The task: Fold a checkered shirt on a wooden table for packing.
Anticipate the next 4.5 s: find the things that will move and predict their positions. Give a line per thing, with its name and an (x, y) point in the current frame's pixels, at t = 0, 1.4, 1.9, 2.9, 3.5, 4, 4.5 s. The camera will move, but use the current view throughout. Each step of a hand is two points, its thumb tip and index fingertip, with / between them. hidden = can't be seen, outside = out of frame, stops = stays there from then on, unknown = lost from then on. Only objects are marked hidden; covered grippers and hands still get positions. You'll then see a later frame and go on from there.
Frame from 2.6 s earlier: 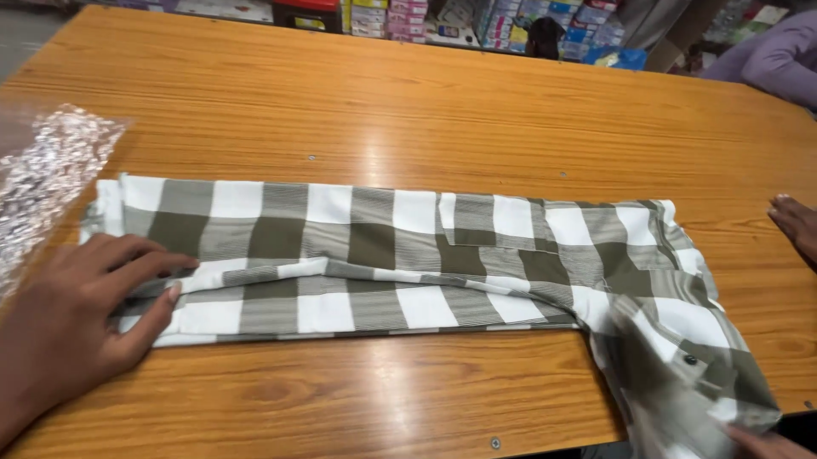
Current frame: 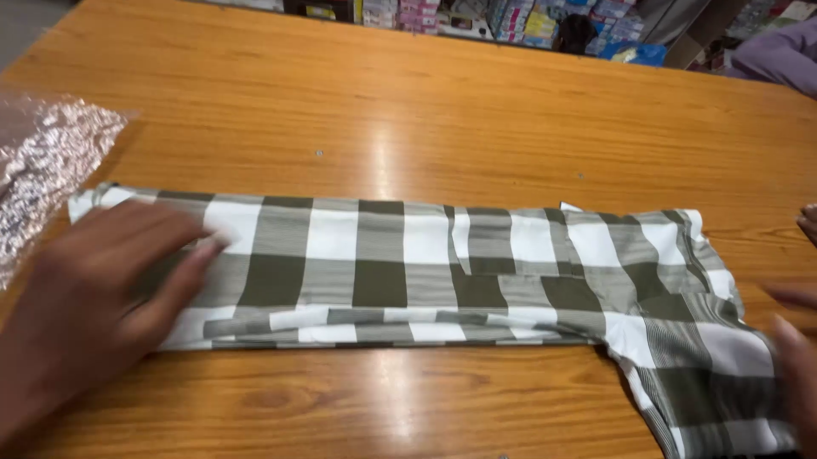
left hand: (214, 253)/(216, 250) (208, 266)/(161, 198) (202, 264)/(143, 202) (245, 339)/(245, 307) (247, 360)/(227, 341) (207, 345)/(239, 324) (144, 375)/(184, 340)

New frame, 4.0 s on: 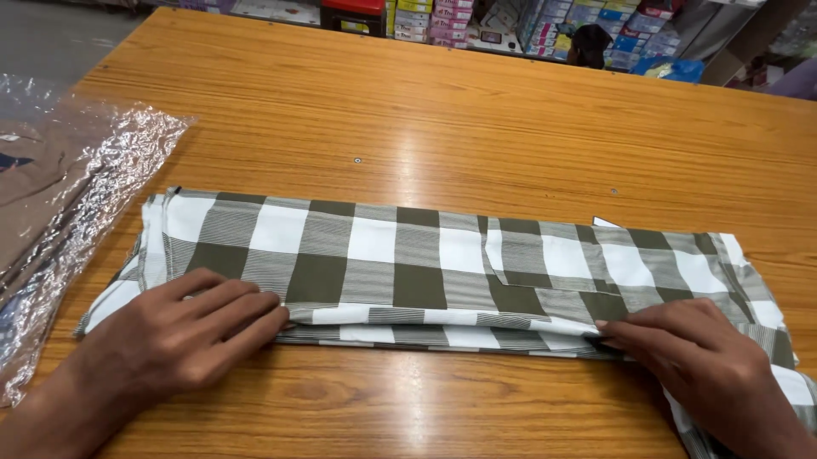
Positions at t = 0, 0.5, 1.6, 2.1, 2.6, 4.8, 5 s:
green and white checkered shirt: (434, 274) (431, 279) (431, 287) (432, 290) (417, 241) (433, 202) (437, 200)
left hand: (249, 330)/(279, 312) (190, 355)/(228, 324) (335, 262)/(335, 201) (235, 247)/(187, 186) (241, 234)/(213, 178) (224, 233)/(200, 181) (224, 234)/(200, 182)
right hand: (623, 358)/(610, 329) (626, 393)/(603, 358) (508, 296)/(513, 226) (585, 309)/(602, 241) (564, 228)/(568, 178) unknown

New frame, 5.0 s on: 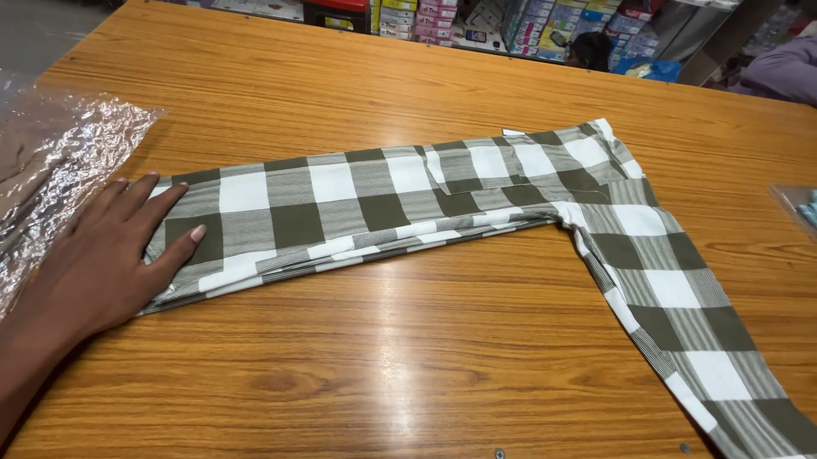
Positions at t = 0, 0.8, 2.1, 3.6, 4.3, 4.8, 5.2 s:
green and white checkered shirt: (415, 204) (396, 213) (393, 192) (382, 221) (380, 220) (378, 227) (377, 230)
left hand: (195, 240)/(170, 188) (234, 240)/(200, 183) (171, 167)/(163, 138) (178, 202)/(165, 159) (146, 189)/(126, 136) (137, 176)/(120, 150) (124, 170)/(104, 143)

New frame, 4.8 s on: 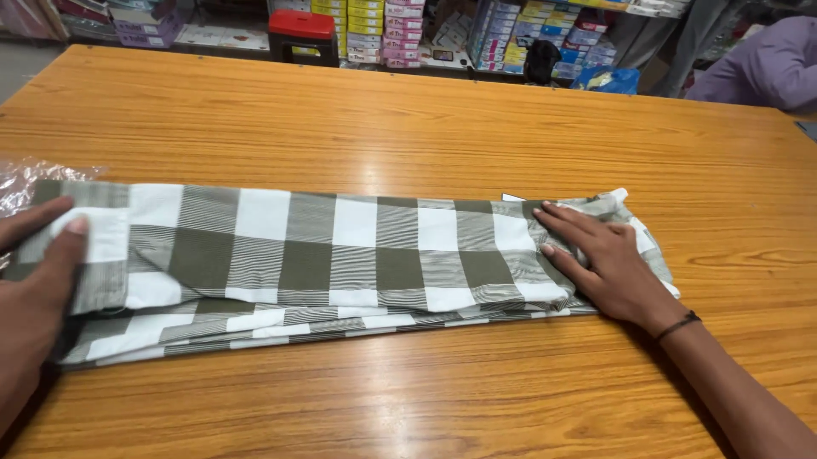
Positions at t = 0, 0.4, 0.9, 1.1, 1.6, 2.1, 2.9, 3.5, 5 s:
green and white checkered shirt: (351, 264) (350, 267) (349, 264) (348, 268) (350, 269) (353, 271) (393, 264) (422, 280) (425, 241)
left hand: (89, 234)/(71, 206) (73, 229)/(53, 200) (56, 232)/(39, 197) (65, 245)/(60, 203) (57, 253)/(59, 210) (54, 267)/(68, 233) (197, 310)/(199, 257) (223, 345)/(235, 313) (411, 374)/(431, 347)
right hand: (552, 252)/(546, 211) (552, 251)/(546, 206) (603, 202)/(600, 190) (595, 211)/(590, 197) (539, 297)/(541, 287) (549, 310)/(541, 305) (570, 258)/(563, 220) (555, 252)/(561, 241) (380, 149)/(372, 109)

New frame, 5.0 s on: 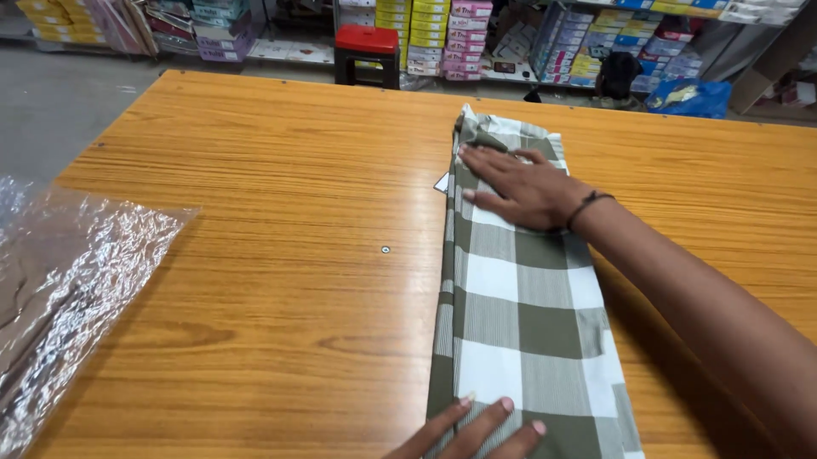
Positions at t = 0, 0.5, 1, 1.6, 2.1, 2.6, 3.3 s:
green and white checkered shirt: (523, 312) (521, 309) (525, 294) (504, 305) (514, 315) (515, 321) (520, 324)
left hand: outside/(532, 447) outside/(524, 442) outside outside outside outside (432, 435)/(438, 444)
right hand: (470, 199)/(460, 152) (467, 138)/(462, 104) (521, 362)/(481, 304) (506, 281)/(485, 238) outside/(549, 442) outside outside

